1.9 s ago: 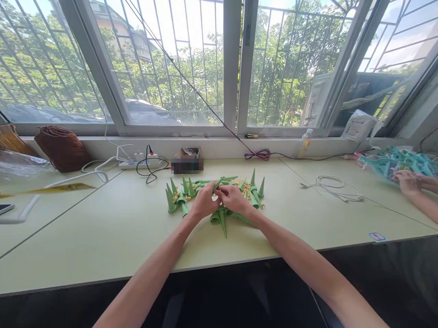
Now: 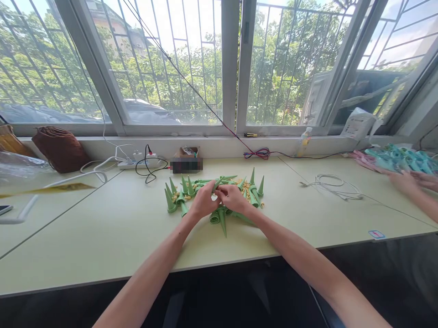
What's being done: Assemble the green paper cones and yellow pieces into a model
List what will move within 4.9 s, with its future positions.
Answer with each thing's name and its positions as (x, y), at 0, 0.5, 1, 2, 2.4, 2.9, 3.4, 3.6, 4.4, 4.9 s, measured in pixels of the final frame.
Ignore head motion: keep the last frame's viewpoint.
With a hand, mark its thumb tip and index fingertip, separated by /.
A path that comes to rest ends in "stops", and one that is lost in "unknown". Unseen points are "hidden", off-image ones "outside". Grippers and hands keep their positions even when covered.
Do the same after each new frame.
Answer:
right hand: (215, 191)/(219, 199) (215, 192)/(219, 200) (216, 192)/(219, 200) (216, 192)/(221, 200) (216, 192)/(220, 200) (215, 192)/(220, 200) (215, 192)/(219, 199) (214, 191)/(219, 199) (213, 188)/(215, 194) (216, 185)/(217, 189)

